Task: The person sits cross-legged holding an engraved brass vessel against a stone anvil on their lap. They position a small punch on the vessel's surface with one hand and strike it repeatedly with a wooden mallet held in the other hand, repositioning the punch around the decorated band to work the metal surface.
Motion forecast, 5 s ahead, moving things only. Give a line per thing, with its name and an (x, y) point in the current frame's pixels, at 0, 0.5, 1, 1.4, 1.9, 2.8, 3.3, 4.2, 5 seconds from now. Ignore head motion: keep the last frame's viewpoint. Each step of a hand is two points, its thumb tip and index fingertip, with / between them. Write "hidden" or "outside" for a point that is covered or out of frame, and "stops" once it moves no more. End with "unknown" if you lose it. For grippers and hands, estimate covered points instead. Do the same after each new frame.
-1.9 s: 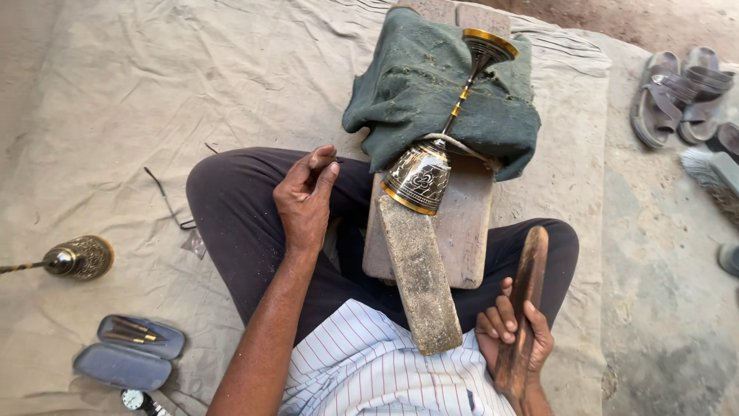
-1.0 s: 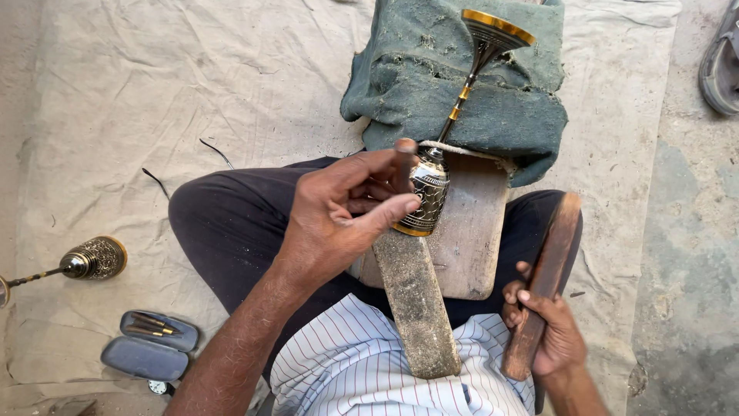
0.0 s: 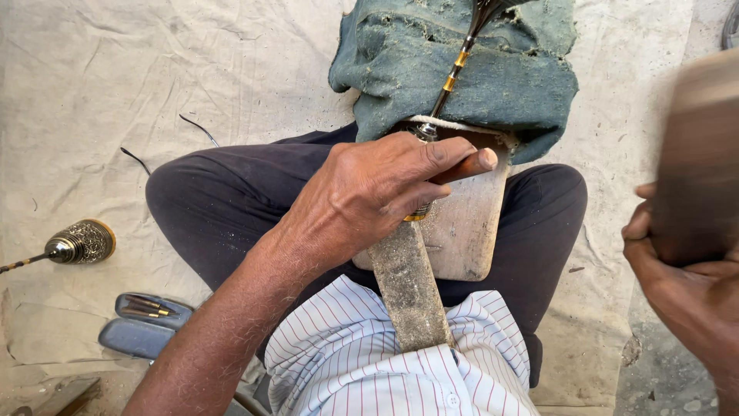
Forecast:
small brown metal punch: (464, 168) (466, 167) (468, 162) (469, 161) (464, 161) (456, 167) (449, 170) stops
dark wooden mallet stick: (699, 168) (597, 194) (688, 164) (698, 207) (705, 218) (670, 167) (591, 178) (616, 183) (718, 213)
left hand: (443, 193)/(474, 146) (444, 194)/(471, 143) (441, 192)/(464, 135) (443, 193)/(469, 134) (440, 190)/(461, 134) (433, 199)/(457, 139) (430, 200)/(455, 136) stops
right hand: (640, 242)/(652, 201) (627, 231)/(635, 200) (636, 223)/(646, 204) (646, 220)/(653, 204) (671, 216)/(676, 196) (666, 241)/(676, 223) (638, 221)/(644, 196) (660, 224)/(667, 212) (665, 239)/(670, 226)

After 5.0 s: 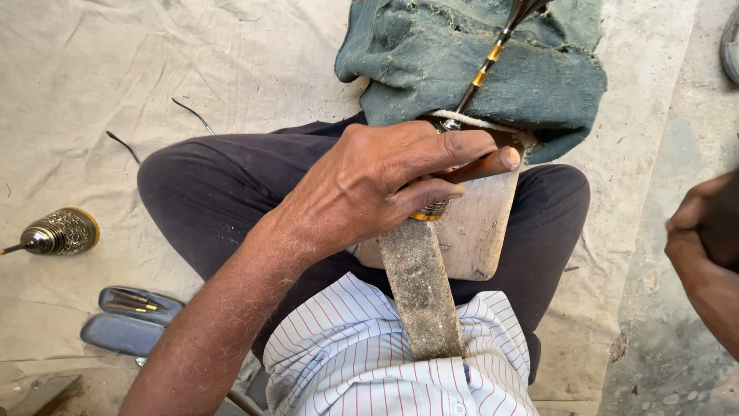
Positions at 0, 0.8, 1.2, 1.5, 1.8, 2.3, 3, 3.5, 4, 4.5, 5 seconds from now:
small brown metal punch: (483, 166) (481, 141) (499, 151) (494, 152) (497, 155) (503, 155) (501, 153) (503, 151) (500, 146) (498, 155) (498, 157)
dark wooden mallet stick: (723, 220) (634, 232) (678, 177) (664, 157) (610, 198) (684, 255) (642, 163) (691, 196) (612, 181) (616, 182) (685, 268)
engraved black and brass goblet: (448, 127) (433, 194) (437, 203) (436, 204) (437, 207) stops
left hand: (459, 198)/(492, 132) (465, 180)/(489, 114) (470, 184)/(502, 124) (470, 182)/(492, 130) (470, 187)/(503, 131) (474, 189)/(508, 131) (471, 187)/(505, 127) (470, 182)/(507, 120) (475, 182)/(505, 121) (472, 189)/(501, 130) (467, 189)/(499, 128)
right hand: (669, 243)/(674, 231) (518, 226)/(558, 197) (597, 247)/(621, 217) (609, 255)/(624, 246) (605, 251)/(625, 196) (620, 244)/(640, 241) (618, 251)/(633, 212) (618, 240)/(637, 233) (628, 233)/(655, 202) (632, 232)/(662, 212) (641, 228)/(670, 230)

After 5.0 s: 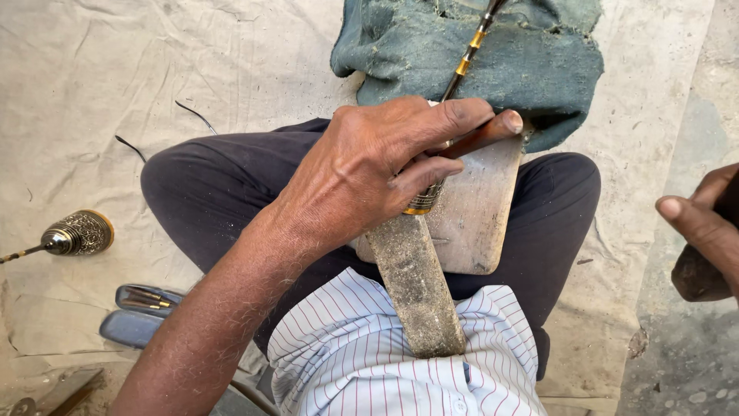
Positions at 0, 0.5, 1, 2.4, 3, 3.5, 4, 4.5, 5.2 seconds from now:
small brown metal punch: (483, 135) (478, 133) (286, 131) (418, 150) (436, 149) (474, 193) (495, 204) (502, 207) (502, 209)
dark wooden mallet stick: (709, 254) (653, 126) (648, 185) (633, 231) (578, 139) (631, 230) (596, 257) (562, 258) (612, 258)
engraved black and brass goblet: (426, 196) (425, 194) (411, 154) (421, 173) (417, 197) (424, 143) stops
left hand: (454, 172)/(481, 104) (453, 173)/(477, 104) (319, 159)/(292, 116) (428, 189)/(435, 135) (432, 189)/(446, 133) (455, 219)/(479, 172) (466, 220)/(508, 190) (464, 211)/(502, 194) (474, 212)/(498, 195)
right hand: (659, 213)/(693, 214) (646, 208)/(669, 188) (574, 222)/(600, 191) (560, 270)/(593, 233) (596, 237)/(603, 218) (560, 272)/(593, 229) (526, 316)/(550, 288) (532, 317)/(556, 306) (540, 310)/(560, 300)

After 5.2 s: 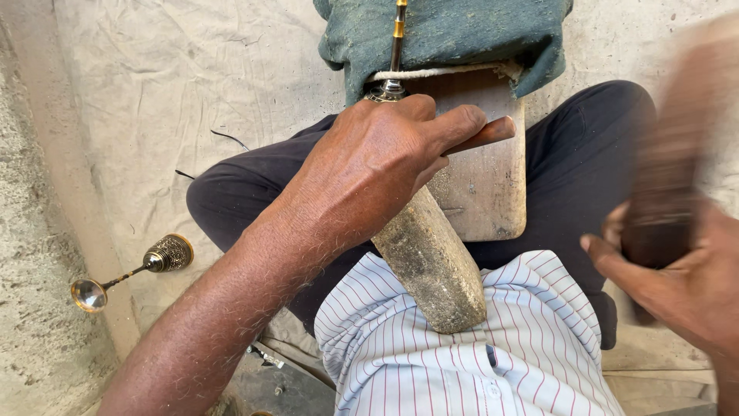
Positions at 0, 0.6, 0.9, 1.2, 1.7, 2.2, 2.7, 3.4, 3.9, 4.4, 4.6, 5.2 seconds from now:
small brown metal punch: (480, 136) (483, 135) (479, 138) (479, 136) (474, 141) (470, 149) (468, 156) (455, 162) (445, 161) (270, 117) (298, 149) (327, 150)
dark wooden mallet stick: (672, 173) (668, 172) (633, 177) (686, 190) (600, 188) (591, 192) (653, 208) (588, 213) (585, 216) (558, 249) stops
engraved black and brass goblet: (390, 95) (390, 93) (389, 94) (390, 93) (389, 90) (391, 87) (391, 87) (389, 86) (387, 82) (384, 109) stops
long grey stone block: (428, 261) (428, 261) (428, 261) (428, 261) (428, 261) (428, 261) (428, 261) (428, 261) (428, 261) (428, 261) (428, 261) (417, 231)
left hand: (452, 147)/(472, 121) (442, 148)/(477, 120) (445, 153)/(478, 120) (448, 153)/(478, 118) (440, 163)/(478, 117) (439, 171)/(484, 124) (436, 172)/(481, 126) (423, 177)/(469, 133) (411, 170)/(462, 140) (283, 121)/(282, 105) (302, 148)/(309, 136) (336, 158)/(351, 142)
right hand: (588, 250)/(613, 236) (575, 251)/(601, 225) (580, 237)/(605, 217) (577, 244)/(605, 220) (595, 249)/(620, 233) (571, 248)/(603, 237) (573, 257)/(604, 247) (566, 259)/(595, 245) (542, 256)/(579, 234) (540, 277)/(568, 232) (452, 306)/(465, 224) (433, 295)/(456, 196)

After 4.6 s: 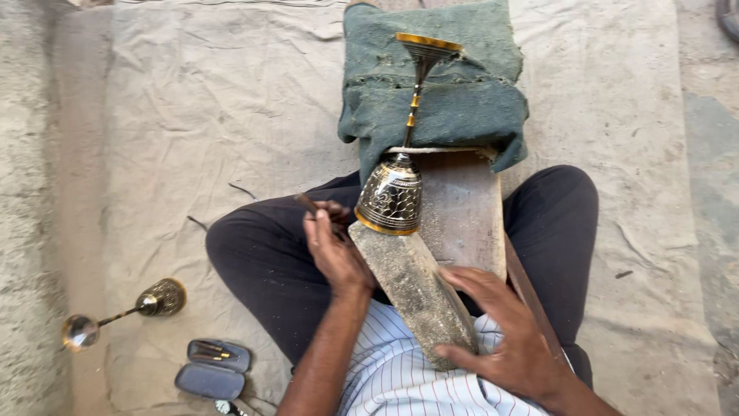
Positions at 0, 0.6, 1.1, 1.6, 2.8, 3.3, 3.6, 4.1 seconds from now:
small brown metal punch: (316, 211) (344, 214) (303, 177) (365, 153) (396, 136) (429, 136) (447, 145) (443, 142)
dark wooden mallet stick: (531, 300) (531, 300) (531, 300) (523, 282) (519, 286) (616, 203) (645, 152) (648, 94)
engraved black and brass goblet: (394, 190) (394, 190) (394, 190) (405, 188) (407, 194) (411, 202) stops
long grey stone block: (413, 294) (421, 284) (429, 287) stops
left hand: (321, 211)/(327, 202) (351, 221)/(364, 208) (318, 170)/(318, 162) (381, 172)/(380, 150) (406, 170)/(401, 132) (428, 178)/(436, 114) (434, 178)/(443, 120) (431, 178)/(441, 121)
right hand: (447, 356)/(457, 281) (429, 346)/(450, 257) (488, 307)/(508, 254) (512, 320)/(517, 276) (503, 312)/(516, 263) (580, 272)/(591, 214) (606, 240)/(617, 214) (647, 193)/(645, 174)

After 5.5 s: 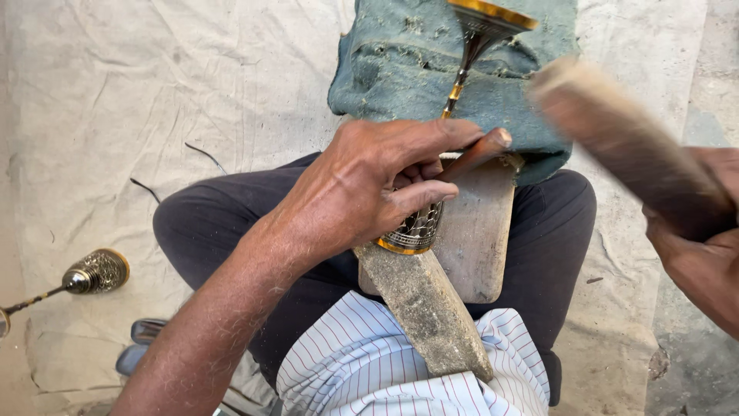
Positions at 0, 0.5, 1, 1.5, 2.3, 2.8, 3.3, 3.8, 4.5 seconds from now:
small brown metal punch: (475, 156) (473, 154) (473, 158) (341, 172) (408, 127) (423, 129) (424, 135) (352, 191) (398, 128)
dark wooden mallet stick: (635, 150) (719, 205) (724, 142) (676, 229) (583, 239) (653, 66) outside (669, 6) (714, 70)
engraved black and brass goblet: (419, 222) (416, 219) (413, 219) (405, 197) (410, 201) (413, 205) (412, 206) (405, 190) (408, 201)
left hand: (451, 199)/(478, 132) (450, 197)/(478, 132) (446, 199)/(476, 133) (373, 198)/(352, 155) (413, 176)/(408, 109) (425, 180)/(415, 111) (426, 185)/(416, 113) (380, 212)/(358, 164) (410, 172)/(397, 111)
right hand: (653, 213)/(657, 195) (656, 203)/(663, 176) (672, 225)/(671, 202) (604, 250)/(632, 222) (550, 266)/(562, 232) (679, 163)/(690, 138) (683, 116)/(693, 81) (724, 52)/(736, 10) (659, 194)/(682, 166)

